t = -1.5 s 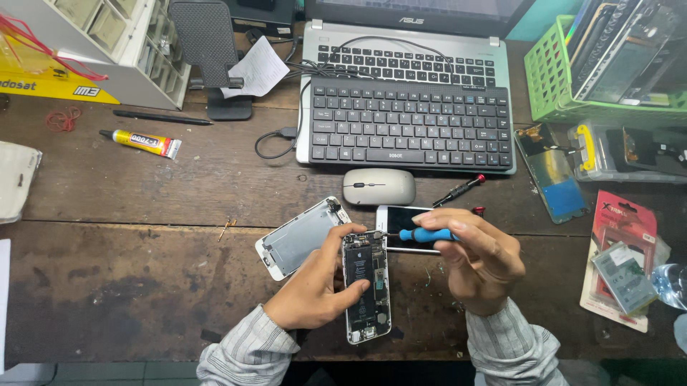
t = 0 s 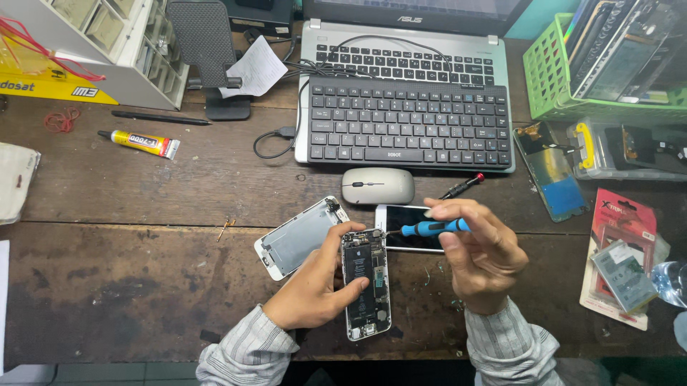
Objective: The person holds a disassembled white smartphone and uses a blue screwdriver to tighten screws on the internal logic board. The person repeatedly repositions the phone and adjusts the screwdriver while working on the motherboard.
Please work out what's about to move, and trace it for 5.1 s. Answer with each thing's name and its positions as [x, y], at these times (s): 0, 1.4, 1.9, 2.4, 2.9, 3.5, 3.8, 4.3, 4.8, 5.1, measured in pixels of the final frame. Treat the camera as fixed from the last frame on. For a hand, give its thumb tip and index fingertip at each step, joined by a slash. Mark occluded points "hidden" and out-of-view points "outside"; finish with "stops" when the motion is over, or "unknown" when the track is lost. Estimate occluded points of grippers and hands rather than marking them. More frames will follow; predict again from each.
blue screwdriver: [428, 228] [428, 223] [429, 225] [431, 221] [432, 220] [450, 212] [458, 206] [467, 207] [465, 226] [468, 233]
left hand: [366, 281]/[366, 231] [366, 276]/[363, 228] [365, 278]/[363, 227] [368, 277]/[364, 228] [367, 277]/[365, 228] [364, 278]/[363, 230] [362, 273]/[374, 240] [357, 267]/[352, 226] [357, 267]/[362, 237] [356, 266]/[362, 238]
right hand: [447, 235]/[466, 213] [438, 234]/[459, 208] [441, 233]/[459, 206] [439, 231]/[468, 196] [447, 225]/[466, 197] [445, 220]/[490, 179] [454, 215]/[502, 166] [462, 216]/[473, 190] [446, 238]/[458, 207] [445, 245]/[444, 234]

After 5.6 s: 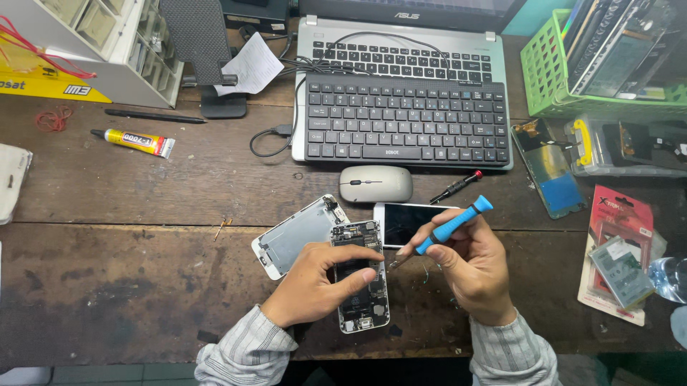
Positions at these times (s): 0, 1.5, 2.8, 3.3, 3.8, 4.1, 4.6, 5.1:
blue screwdriver: [448, 228] [492, 233] [482, 229] [402, 294] [498, 221] [478, 222] [484, 220] [486, 220]
left hand: [375, 272]/[382, 263] [369, 262]/[376, 263] [374, 266]/[373, 268] [374, 267]/[377, 269] [389, 275]/[386, 274] [373, 268]/[370, 265] [357, 276]/[349, 280] [391, 270]/[388, 277]
right hand: [432, 248]/[435, 225] [475, 229]/[476, 223] [449, 239]/[436, 236] [375, 274]/[374, 263] [476, 222]/[460, 213] [457, 223]/[445, 220] [462, 221]/[451, 220] [463, 220]/[452, 219]

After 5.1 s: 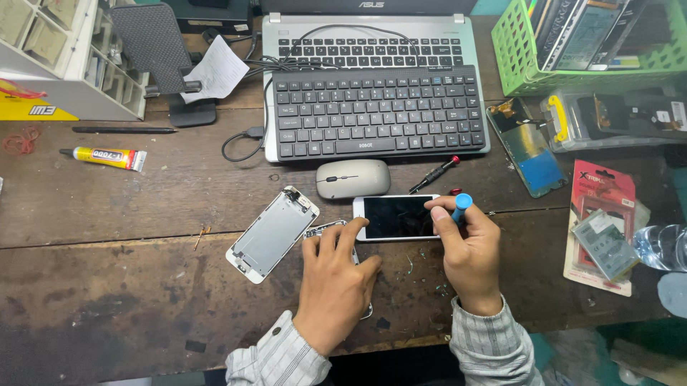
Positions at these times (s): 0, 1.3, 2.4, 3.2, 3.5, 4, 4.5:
opened smartphone body with exposed battery: [338, 272] [352, 274] [343, 284] [348, 284] [347, 284] [347, 283] [344, 279]
blue screwdriver: [460, 207] [425, 245] [488, 164] [408, 221] [403, 222] [400, 224] [384, 226]
left hand: [372, 265]/[369, 272] [366, 331]/[337, 258] [343, 277]/[344, 219] [349, 278]/[350, 222] [349, 278]/[350, 221] [347, 277]/[350, 220] [342, 273]/[344, 218]
right hand: [438, 209]/[428, 208] [397, 239]/[389, 228] [490, 168]/[531, 120] [399, 234]/[441, 215] [392, 235]/[432, 214] [387, 238]/[428, 220] [383, 247]/[410, 215]

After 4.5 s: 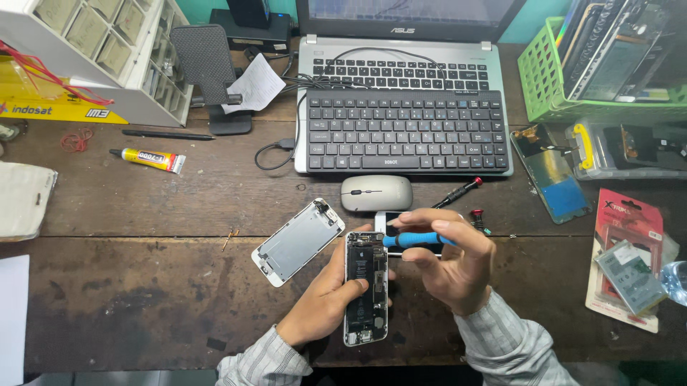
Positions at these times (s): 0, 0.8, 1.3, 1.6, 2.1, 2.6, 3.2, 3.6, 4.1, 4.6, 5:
blue screwdriver: [413, 239] [411, 230] [412, 228] [414, 229] [417, 227] [418, 224] [416, 228] [418, 224] [427, 220] [424, 222] [446, 215]
right hand: [411, 259]/[440, 231] [427, 238]/[435, 214] [429, 232]/[444, 207] [433, 228]/[444, 210] [435, 233]/[451, 199] [432, 230]/[448, 191] [428, 228]/[440, 202] [435, 227]/[448, 201] [445, 219]/[464, 194] [442, 222]/[460, 197] [472, 212]/[492, 184]

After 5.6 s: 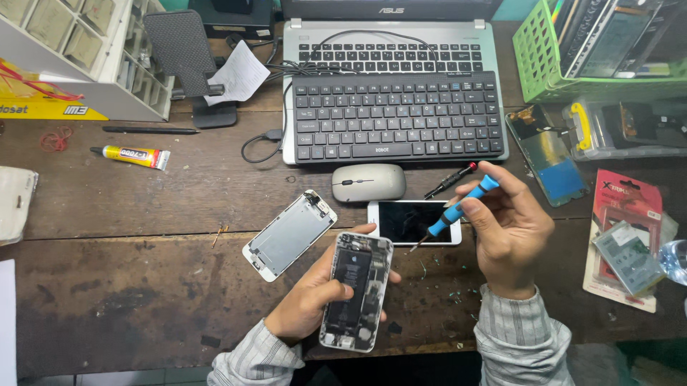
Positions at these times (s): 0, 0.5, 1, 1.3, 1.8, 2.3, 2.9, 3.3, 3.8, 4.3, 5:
opened smartphone body with exposed battery: [356, 292] [365, 321] [364, 321] [363, 321] [362, 310] [355, 272] [358, 277] [360, 280] stops
blue screwdriver: [453, 212] [432, 226] [435, 224] [446, 218] [452, 215] [447, 201] [407, 215] [405, 217] [395, 222] [389, 219] [396, 216]
left hand: [352, 296]/[372, 228] [361, 323]/[388, 245] [360, 320]/[401, 267] [361, 319]/[400, 267] [361, 308]/[382, 291] [352, 274]/[347, 210] [355, 277]/[358, 218] [359, 279]/[361, 219] [358, 280]/[359, 218] [363, 281]/[365, 222] [363, 284]/[367, 223]
right hand: [467, 197]/[485, 166] [434, 217]/[451, 186] [437, 216]/[453, 185] [453, 206]/[472, 175] [463, 202]/[480, 172] [470, 194]/[497, 170] [420, 219]/[449, 196] [417, 222]/[447, 201] [405, 229]/[422, 210] [411, 221]/[413, 204] [405, 227]/[422, 198]

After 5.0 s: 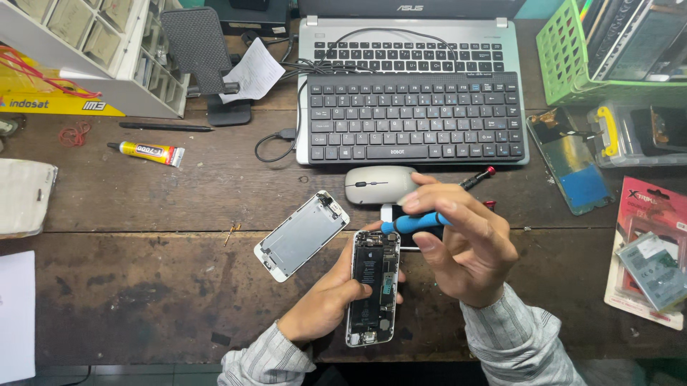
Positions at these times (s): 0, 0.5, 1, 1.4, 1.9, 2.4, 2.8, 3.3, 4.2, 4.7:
right hand: [422, 235]/[442, 206] [436, 228]/[446, 192] [437, 221]/[446, 186] [436, 222]/[444, 198] [434, 226]/[441, 201] [435, 219]/[446, 187] [438, 222]/[446, 188] [431, 221]/[442, 189] [418, 230]/[444, 196] [414, 232]/[441, 197]

